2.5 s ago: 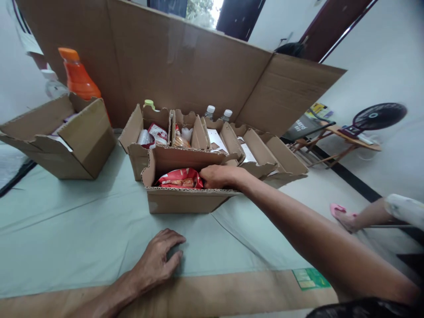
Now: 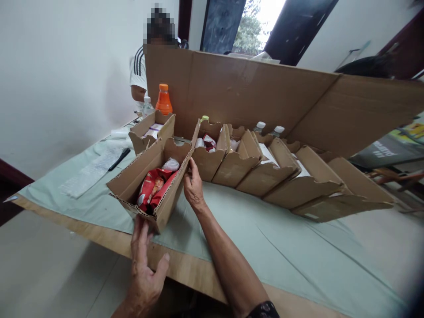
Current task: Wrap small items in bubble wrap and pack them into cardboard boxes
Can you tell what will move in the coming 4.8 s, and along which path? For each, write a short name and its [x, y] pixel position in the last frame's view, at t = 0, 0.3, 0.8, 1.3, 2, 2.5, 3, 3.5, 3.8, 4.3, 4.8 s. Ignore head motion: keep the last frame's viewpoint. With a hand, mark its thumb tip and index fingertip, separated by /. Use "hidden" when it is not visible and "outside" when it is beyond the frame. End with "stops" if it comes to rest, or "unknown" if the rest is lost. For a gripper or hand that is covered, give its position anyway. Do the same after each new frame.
cardboard box with red snack packets: [155, 184] [158, 178] [159, 173] [154, 174] [165, 161] [181, 143] [184, 141] stops
cardboard box with white and purple cartons: [152, 133] [152, 133] [152, 133] [152, 133] [152, 133] [152, 133] [152, 139] [144, 170] [159, 193] [201, 188] [245, 189]
left hand: [163, 249]/[145, 222] [167, 237]/[151, 211] [164, 231]/[151, 206] [162, 229]/[151, 206] [170, 210]/[165, 187] [186, 183]/[183, 164] [142, 144]/[144, 136] [174, 188]/[177, 190] [134, 179]/[118, 159] [152, 187]/[161, 181] [196, 216]/[197, 200]
right hand: [185, 174]/[188, 156] [184, 181]/[183, 162] [188, 180]/[186, 165] [182, 172]/[178, 155] [186, 181]/[190, 164] [187, 187]/[184, 178] [188, 185]/[184, 180] [185, 179]/[185, 179] [204, 200]/[201, 196] [236, 201]/[223, 188] [270, 211]/[259, 208]

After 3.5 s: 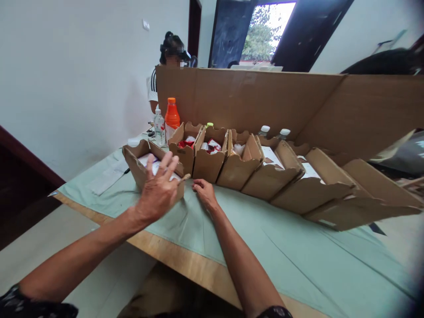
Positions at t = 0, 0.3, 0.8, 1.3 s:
cardboard box with white and purple cartons: [152, 170] [163, 187] [199, 185] [246, 190]
left hand: [177, 186]/[180, 188] [143, 175]/[132, 159] [158, 185]/[167, 181] [199, 215]/[200, 201]
right hand: [190, 182]/[191, 182] [207, 201]/[204, 198] [234, 200]/[224, 189] [274, 214]/[264, 212]

